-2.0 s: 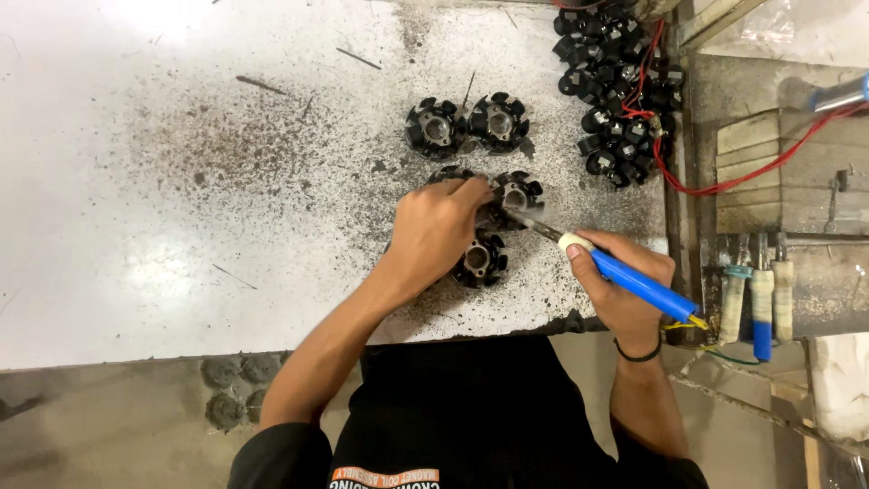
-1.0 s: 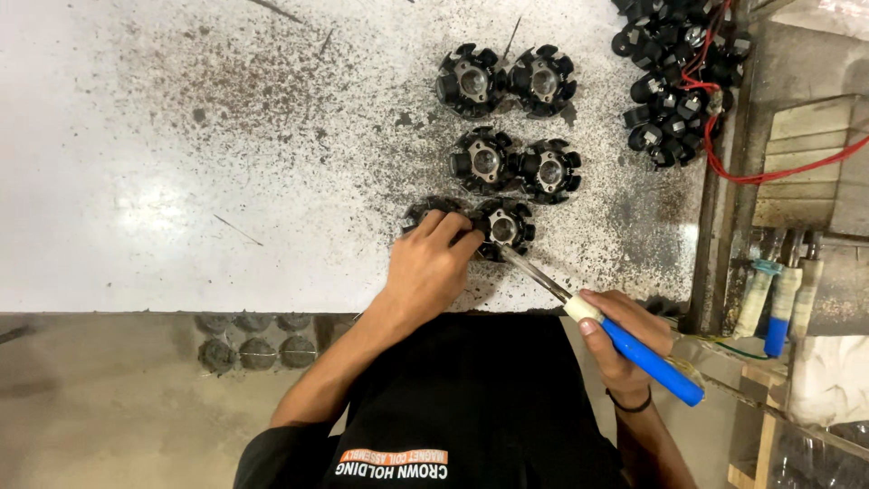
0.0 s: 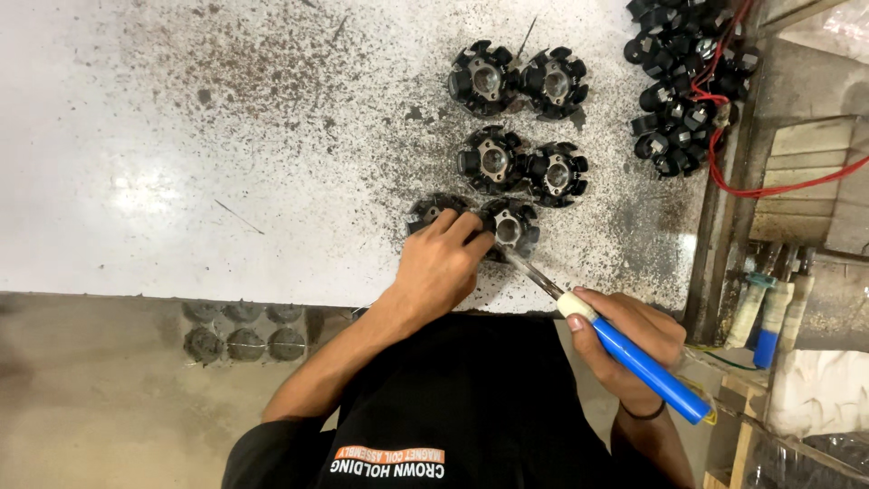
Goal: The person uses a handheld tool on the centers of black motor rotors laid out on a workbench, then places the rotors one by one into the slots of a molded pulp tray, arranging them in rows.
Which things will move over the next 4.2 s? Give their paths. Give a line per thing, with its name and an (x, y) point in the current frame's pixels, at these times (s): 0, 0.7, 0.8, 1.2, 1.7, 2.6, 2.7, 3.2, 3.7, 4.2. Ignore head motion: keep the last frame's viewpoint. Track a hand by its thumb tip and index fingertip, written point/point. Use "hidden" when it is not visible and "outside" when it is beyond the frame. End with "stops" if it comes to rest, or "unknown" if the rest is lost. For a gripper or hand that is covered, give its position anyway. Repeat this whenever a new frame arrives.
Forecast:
blue-handled soldering iron: (604, 331) (653, 284) (624, 268) (604, 255) (598, 250) (608, 232) (607, 230) (640, 204) (606, 147) (616, 108)
thin solder wire: hidden hidden hidden hidden hidden hidden hidden (357, 291) (378, 262) (387, 261)
left hand: (466, 253)/(487, 237) (460, 246)/(465, 235) (453, 195)/(470, 181) (451, 182)/(469, 168) (460, 185)/(469, 172) (471, 184)/(478, 173) (473, 181)/(477, 174) (437, 109)/(448, 108) (449, 100)/(461, 86) (468, 89)/(477, 82)
right hand: (573, 315)/(583, 289) (639, 271)/(624, 250) (620, 269)/(611, 234) (593, 257)/(588, 219) (584, 248)/(588, 217) (589, 224)/(586, 196) (586, 223)/(585, 195) (634, 195)/(616, 169) (596, 146)/(592, 115) (596, 104)/(583, 81)

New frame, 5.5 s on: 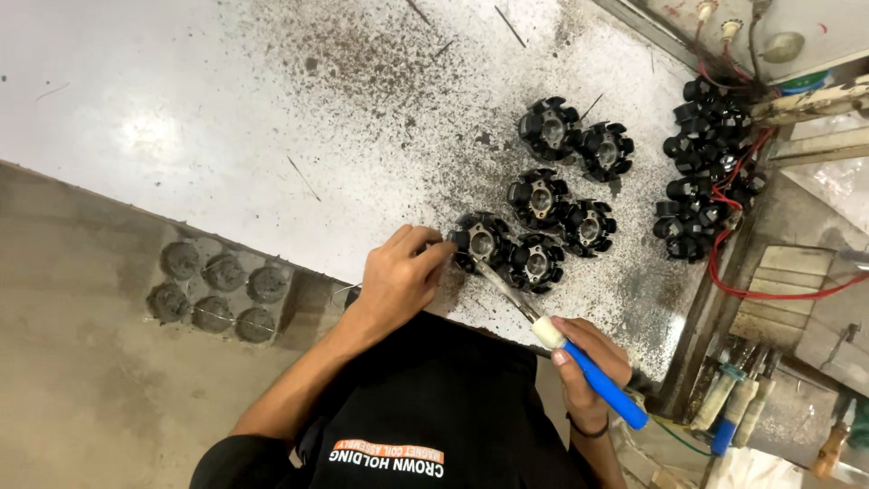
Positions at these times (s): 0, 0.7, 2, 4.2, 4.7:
blue-handled soldering iron: (568, 349) (565, 346) (555, 345) (795, 413) (795, 413)
test probe with red leads: (801, 296) (801, 296) (801, 296) (801, 296) (826, 264)
left hand: (443, 257)/(451, 247) (452, 258)/(462, 249) (445, 259)/(464, 242) (331, 163)/(325, 160) (351, 178)/(350, 173)
right hand: (558, 352)/(561, 318) (551, 341)/(555, 310) (539, 339)/(540, 309) (829, 400)/(829, 386) outside

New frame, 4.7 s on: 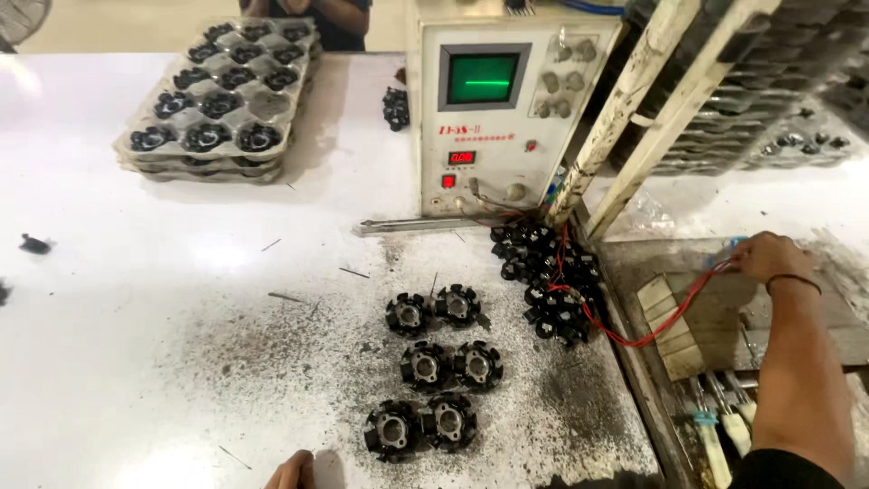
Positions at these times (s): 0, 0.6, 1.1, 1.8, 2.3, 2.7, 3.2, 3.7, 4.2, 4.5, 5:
test probe with red leads: (706, 278) (838, 343) outside (684, 402) (538, 368) (519, 372) (510, 309) (491, 301) (447, 302) (446, 298) (476, 352)
left hand: (305, 433)/(303, 430) (434, 468)/(450, 467) outside outside outside outside outside outside outside outside outside
right hand: (739, 246)/(737, 244) (841, 342)/(823, 305) (705, 482)/(687, 439) (650, 393)/(638, 369) (509, 364)/(506, 357) (494, 363)/(496, 354) (489, 306)/(489, 298) (472, 296)/(473, 292) (424, 300)/(425, 294) (425, 297)/(426, 293) (449, 350)/(448, 343)

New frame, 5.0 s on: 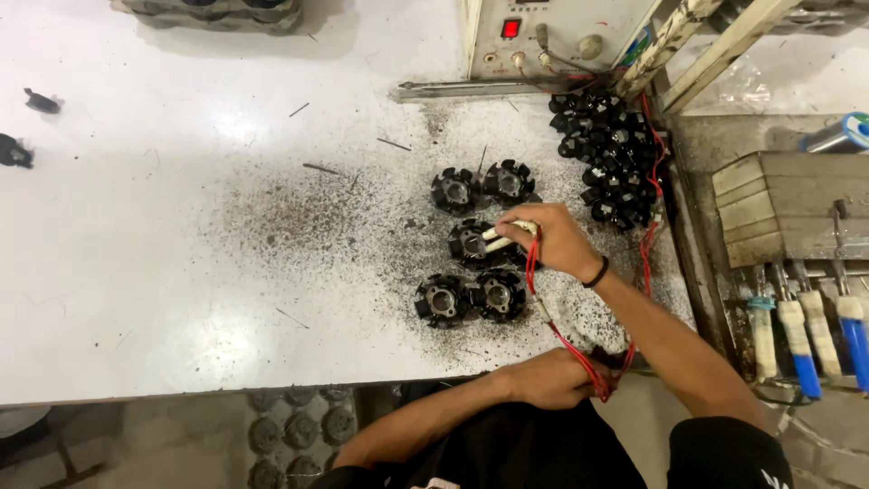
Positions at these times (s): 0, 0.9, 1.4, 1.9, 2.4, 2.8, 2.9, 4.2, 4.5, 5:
test probe with red leads: (527, 231) (545, 310) (481, 301) (523, 295) outside (781, 29) stops
black motor rotor: (455, 192) (455, 192) (455, 192) (455, 192) (455, 192) (455, 192) (456, 189) (431, 298) (412, 257) (386, 171)
black motor rotor: (441, 300) (441, 300) (441, 300) (441, 300) (441, 300) (441, 300) (441, 300) (441, 300) (413, 269) (389, 179)
left hand: (596, 395)/(611, 391) (582, 418)/(610, 411) (580, 417)/(608, 411) (580, 413)/(595, 407) (593, 368)/(592, 364) (569, 376)/(571, 378) (467, 364)/(481, 358) (326, 338)/(322, 336) (326, 335)/(321, 333) (325, 330)/(319, 326)
right hand: (499, 228)/(497, 221) (515, 296)/(515, 286) (459, 301)/(457, 291) (503, 286)/(499, 275) (788, 99)/(801, 79) (560, 155)/(529, 128) (505, 193)/(443, 176) (454, 347)/(410, 310) (415, 291)/(382, 267) (427, 247)/(411, 183)

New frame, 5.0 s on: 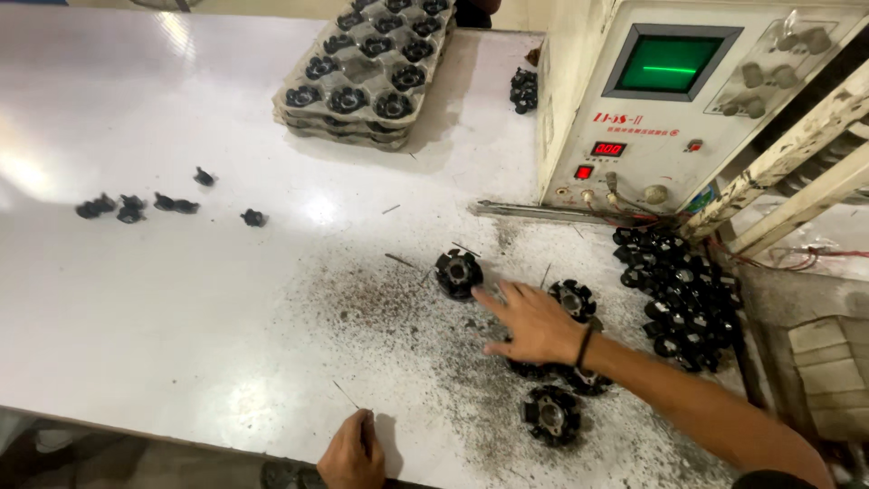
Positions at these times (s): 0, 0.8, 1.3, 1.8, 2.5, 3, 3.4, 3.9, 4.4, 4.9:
black motor rotor: (459, 272) (459, 272) (459, 272) (459, 272) (441, 270) (412, 189) hidden hidden hidden hidden
black motor rotor: (573, 300) (573, 300) (573, 300) (572, 305) (487, 258) (457, 178) hidden hidden hidden hidden
black motor rotor: (530, 359) (572, 299) (573, 300) (572, 298) (487, 252) (456, 173) hidden hidden hidden hidden
black motor rotor: (587, 375) (587, 375) (580, 401) (581, 355) (491, 318) (438, 222) (465, 171) stops
black motor rotor: (459, 280) (459, 280) (459, 280) (459, 280) (444, 276) (416, 194) hidden hidden hidden hidden
black motor rotor: (551, 414) (551, 414) (551, 414) (579, 361) (492, 325) (440, 229) (466, 179) stops
thin solder wire: hidden hidden hidden hidden hidden hidden hidden (397, 380) (376, 365) (396, 349)
left hand: (369, 417)/(364, 411) (363, 424)/(360, 422) (361, 422)/(359, 421) (366, 423)/(365, 420) (379, 415)/(374, 412) (381, 416)/(377, 416) (374, 406)/(373, 404) (364, 415)/(344, 389) (304, 434)/(293, 445) (323, 425)/(314, 436)
right hand: (483, 353)/(477, 289) (573, 368)/(566, 320) (566, 444)/(549, 386) (577, 403)/(555, 335) (468, 315)/(456, 271) (416, 206)/(425, 186) unknown

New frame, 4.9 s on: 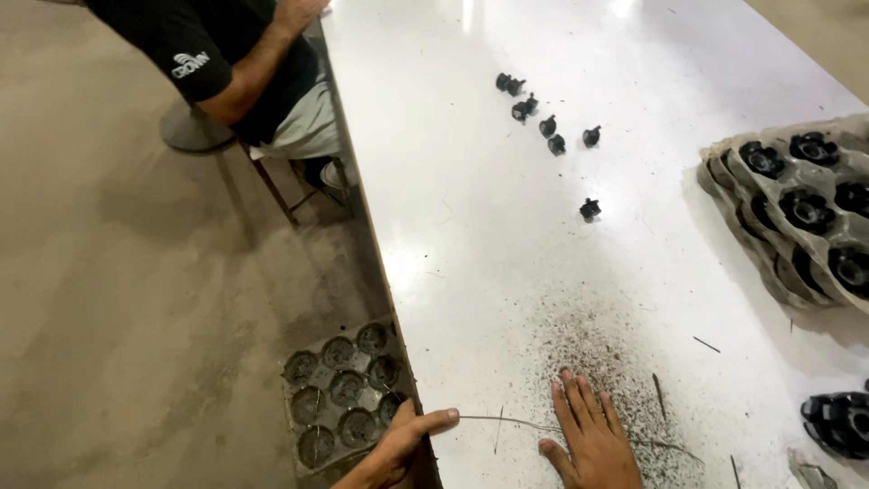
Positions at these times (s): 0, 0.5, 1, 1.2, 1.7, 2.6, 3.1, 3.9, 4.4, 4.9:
thin solder wire: (550, 429) outside stops
small black plastic part: (589, 209) (589, 209) (589, 209) (589, 209) (589, 209) (642, 430) hidden hidden hidden hidden
bunch of small black plastic parts: (543, 118) (543, 118) (534, 141) (556, 146) (579, 180) (628, 395) outside outside hidden hidden
left hand: (454, 410)/(432, 388) (520, 152)/(499, 114) (576, 98)/(556, 84) (606, 133)/(593, 114) (638, 161)/(634, 136) (652, 467)/(669, 379) outside outside outside outside
right hand: (545, 437)/(560, 387) (537, 444)/(555, 394) (529, 456)/(536, 419) (524, 463)/(539, 417) (518, 452)/(541, 398) (655, 414)/(678, 376) outside outside outside outside

